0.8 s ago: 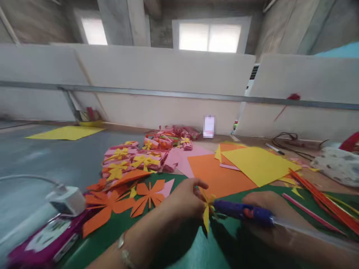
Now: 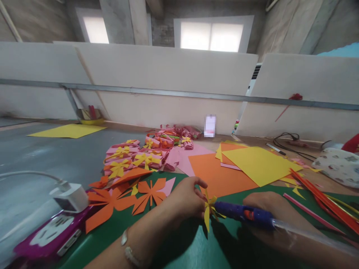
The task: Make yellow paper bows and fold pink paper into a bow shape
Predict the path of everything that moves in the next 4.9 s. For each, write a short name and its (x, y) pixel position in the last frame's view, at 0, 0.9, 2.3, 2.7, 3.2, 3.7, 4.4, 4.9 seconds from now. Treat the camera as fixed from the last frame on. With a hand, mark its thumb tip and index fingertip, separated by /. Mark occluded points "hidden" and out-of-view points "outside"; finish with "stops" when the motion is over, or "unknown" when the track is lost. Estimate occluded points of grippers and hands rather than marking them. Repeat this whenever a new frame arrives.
yellow paper bow cutout: (209, 206) (210, 206) (210, 206) (211, 207) (215, 229) (198, 220) stops
blue hot glue gun: (248, 214) (248, 214) (249, 216) (251, 217) (255, 219) (260, 222) (242, 219) (235, 217)
left hand: (205, 210)/(208, 189) (208, 209)/(208, 188) (208, 210)/(209, 189) (209, 208)/(208, 187) (210, 228)/(211, 205) (190, 221)/(194, 219) (189, 225)/(188, 216) (191, 229)/(189, 218)

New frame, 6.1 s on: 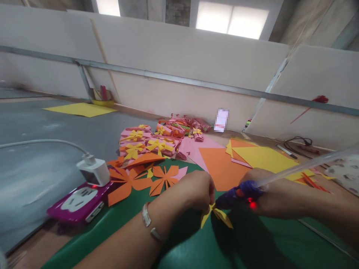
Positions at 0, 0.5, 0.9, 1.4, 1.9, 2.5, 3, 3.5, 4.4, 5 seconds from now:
yellow paper bow cutout: (213, 209) (213, 209) (213, 209) (214, 208) (214, 208) (214, 209) (217, 205) (234, 183) (235, 191) (229, 185)
blue hot glue gun: (241, 195) (243, 197) (243, 198) (257, 176) (266, 215) (266, 212) (265, 208) hidden hidden hidden
left hand: (205, 215)/(213, 209) (205, 214)/(212, 208) (205, 215)/(213, 209) (205, 214)/(208, 204) (203, 211)/(207, 203) (204, 213)/(207, 203) (212, 197)/(210, 195) (245, 188)/(233, 183) (243, 206)/(236, 183) (231, 195)/(232, 183)
right hand: (254, 206)/(256, 209) (255, 207)/(258, 209) (257, 207)/(259, 211) (256, 190)/(254, 180) (294, 245)/(279, 215) (235, 226)/(241, 237) (243, 204)/(245, 218) (263, 190)/(258, 203) (256, 197)/(253, 204) (239, 195)/(234, 198)

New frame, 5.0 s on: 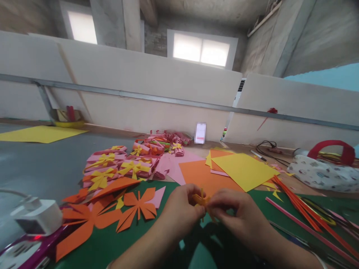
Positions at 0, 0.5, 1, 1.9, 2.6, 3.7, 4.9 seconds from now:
yellow paper bow cutout: (203, 201) (204, 203) (206, 206) (208, 208) (208, 211) (208, 202) (206, 203)
left hand: (205, 212)/(206, 198) (208, 215)/(204, 199) (212, 211)/(207, 209) (210, 202)/(203, 215) (208, 209)/(205, 214) (212, 209)/(206, 211) (212, 205)/(203, 201)
right hand: (212, 211)/(207, 215) (212, 206)/(215, 209) (213, 202)/(216, 207) (216, 207)/(216, 209) (212, 208)/(214, 210) (211, 211)/(209, 200) (292, 252)/(256, 226)

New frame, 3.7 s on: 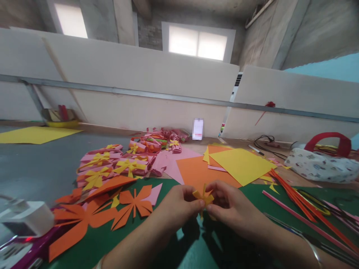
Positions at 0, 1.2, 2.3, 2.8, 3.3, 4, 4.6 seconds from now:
blue hot glue gun: hidden (255, 231) (238, 213) stops
left hand: (207, 205)/(201, 206) (208, 201)/(199, 197) (200, 202)/(198, 195) (202, 203)/(201, 202) (200, 203)/(201, 202) stops
right hand: (207, 206)/(204, 195) (286, 243)/(252, 219) (226, 214)/(236, 222) (226, 216)/(236, 225) (226, 218)/(235, 224) (227, 221)/(235, 224) (227, 217)/(235, 223)

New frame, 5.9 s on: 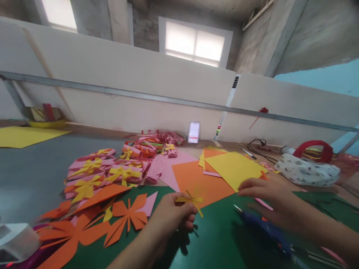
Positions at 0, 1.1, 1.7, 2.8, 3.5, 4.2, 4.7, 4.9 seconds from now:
yellow paper bow cutout: (192, 200) (201, 213) (201, 214) (199, 221) (199, 220) (199, 220) (199, 220) (198, 218)
left hand: (196, 207)/(196, 205) (202, 219)/(204, 221) (201, 221)/(203, 226) (197, 231)/(201, 233) (202, 222)/(195, 231) (198, 226)/(192, 227) (203, 223)/(192, 227) (200, 225)/(192, 226)

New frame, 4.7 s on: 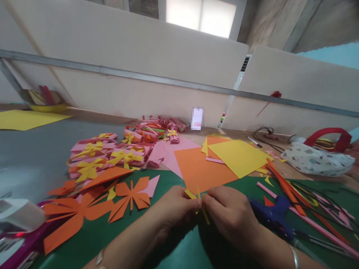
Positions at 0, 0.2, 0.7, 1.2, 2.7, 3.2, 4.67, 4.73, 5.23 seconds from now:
yellow paper bow cutout: (200, 203) (198, 201) (201, 196) (204, 194) (203, 197) (204, 197) (200, 197) (201, 197) (203, 199)
left hand: (204, 206)/(193, 209) (200, 207)/(193, 208) (203, 202)/(201, 209) (209, 199)/(203, 209) (213, 211)/(211, 205) (209, 203)/(206, 209) (209, 198)/(199, 206) (207, 200)/(201, 207) (203, 206)/(203, 207)
right hand: (207, 201)/(208, 209) (210, 200)/(203, 200) (204, 200)/(201, 188) (208, 195)/(205, 184) (208, 190)/(206, 185) (208, 190)/(206, 186) (269, 198)/(257, 192) (287, 202)/(267, 191) (284, 203)/(276, 206)

